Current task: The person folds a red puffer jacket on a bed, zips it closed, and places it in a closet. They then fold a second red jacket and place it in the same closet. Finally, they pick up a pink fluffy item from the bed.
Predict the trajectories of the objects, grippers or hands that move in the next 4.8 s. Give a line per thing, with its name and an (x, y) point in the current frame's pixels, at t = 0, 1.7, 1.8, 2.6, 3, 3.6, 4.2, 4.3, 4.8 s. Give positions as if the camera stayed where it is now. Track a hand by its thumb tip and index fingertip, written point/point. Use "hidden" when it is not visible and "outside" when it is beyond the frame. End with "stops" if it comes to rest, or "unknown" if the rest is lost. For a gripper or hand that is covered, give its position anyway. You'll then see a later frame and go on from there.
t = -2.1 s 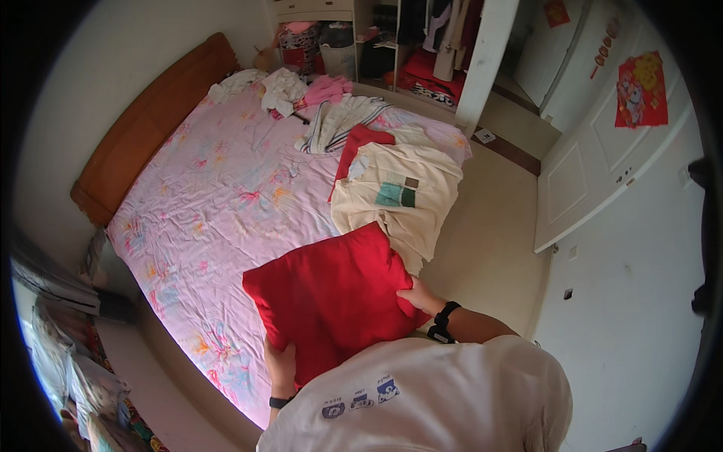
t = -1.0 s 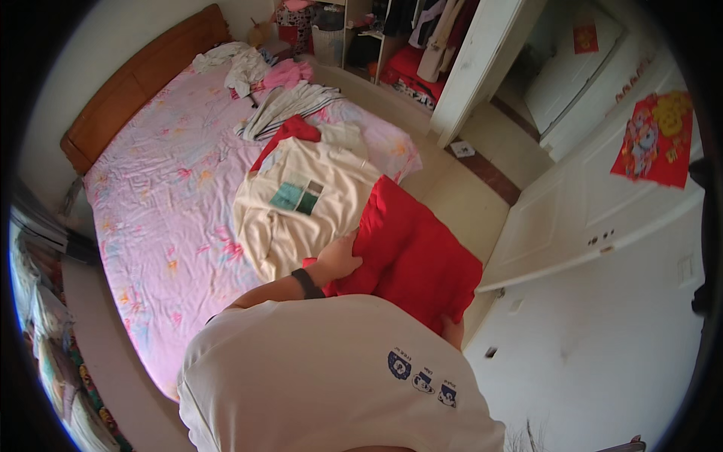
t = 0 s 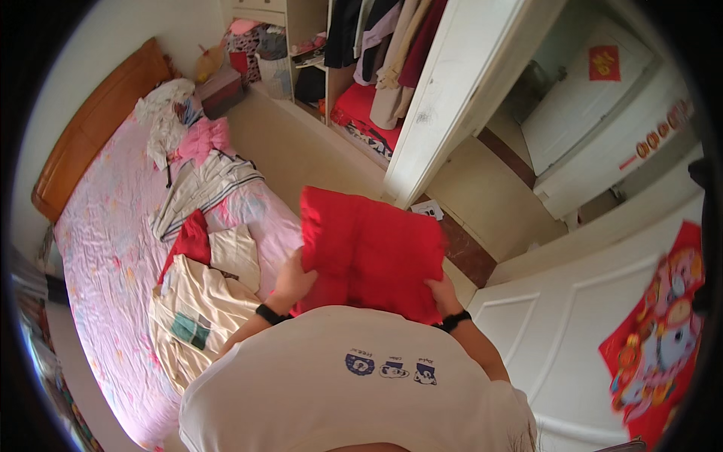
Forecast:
red puffer jacket: (371, 254) (368, 117) (376, 114) (373, 109) (377, 112) (375, 117) (377, 111) (377, 109) (376, 105)
left hand: (313, 271)/(306, 248) (363, 83)/(361, 77) (366, 93)/(360, 87) (375, 104)/(375, 97) (373, 106)/(374, 99) (352, 113)/(336, 107) (358, 102)/(345, 101) (356, 101)/(342, 102) (372, 107)/(372, 98)
right hand: (425, 278)/(423, 263) (415, 117)/(423, 114) (423, 124)/(432, 122) (415, 125)/(424, 123) (391, 100)/(399, 96) (386, 86)/(393, 83) (411, 132)/(420, 131) (411, 140)/(421, 139) (407, 145)/(416, 145)

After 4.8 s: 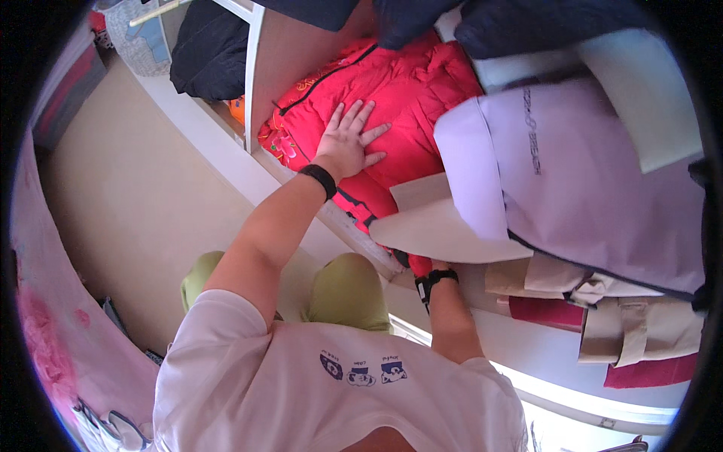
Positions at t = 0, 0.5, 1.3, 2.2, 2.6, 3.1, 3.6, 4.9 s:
red puffer jacket: (384, 124) (353, 138) (350, 167) stops
left hand: (385, 151)/(390, 119) (299, 135)/(278, 112) (246, 374)/(245, 358) outside outside outside outside unknown
right hand: (431, 232)/(444, 224) (416, 251)/(429, 252) (362, 359)/(360, 350) (426, 446)/(418, 436) outside outside outside outside

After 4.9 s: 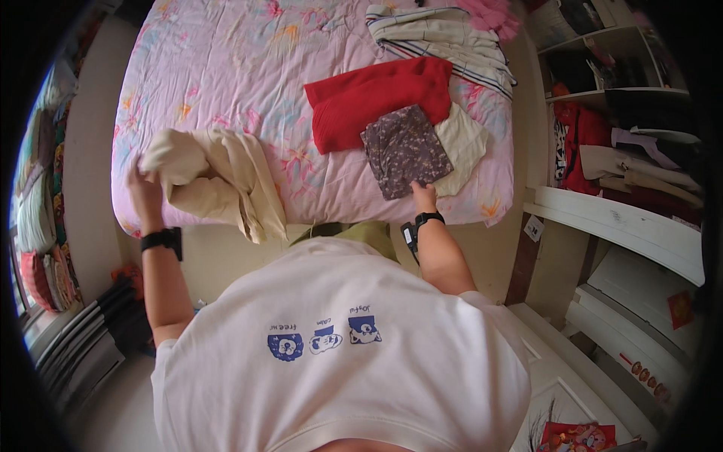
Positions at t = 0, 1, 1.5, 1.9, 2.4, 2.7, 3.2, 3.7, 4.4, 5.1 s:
left hand: (152, 169)/(143, 157) (345, 167)/(344, 155) (325, 181)/(327, 166) (347, 188)/(353, 175) (351, 188)/(357, 174) (343, 191)/(347, 177) (341, 191)/(345, 181) (371, 197)/(365, 191) (511, 272)/(512, 267) (563, 220)/(561, 218)
right hand: (412, 181)/(425, 184) (443, 183)/(444, 181) (432, 221)/(434, 221) (430, 252)/(431, 251) (429, 268)/(429, 268) (427, 257)/(427, 258) (426, 260)/(429, 261) (451, 265)/(451, 269) (497, 318)/(494, 323) (562, 274)/(560, 276)

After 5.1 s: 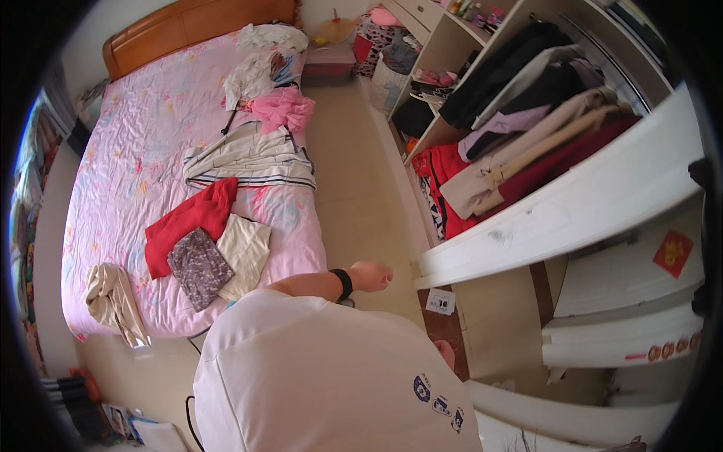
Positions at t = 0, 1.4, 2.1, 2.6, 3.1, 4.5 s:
pink fluffy tulle item: (282, 111) (282, 111) (280, 110) (283, 133) (299, 114) (312, 116)
left hand: (385, 283)/(387, 281) (317, 104)/(316, 104) (294, 90)/(280, 94) (285, 116)/(286, 122) (302, 86)/(301, 91) (317, 108)/(313, 114)
right hand: (433, 344)/(432, 347) (386, 111)/(387, 114) (330, 64)/(331, 65) (306, 61)/(306, 62) (277, 102)/(276, 108) (288, 97)/(285, 105)

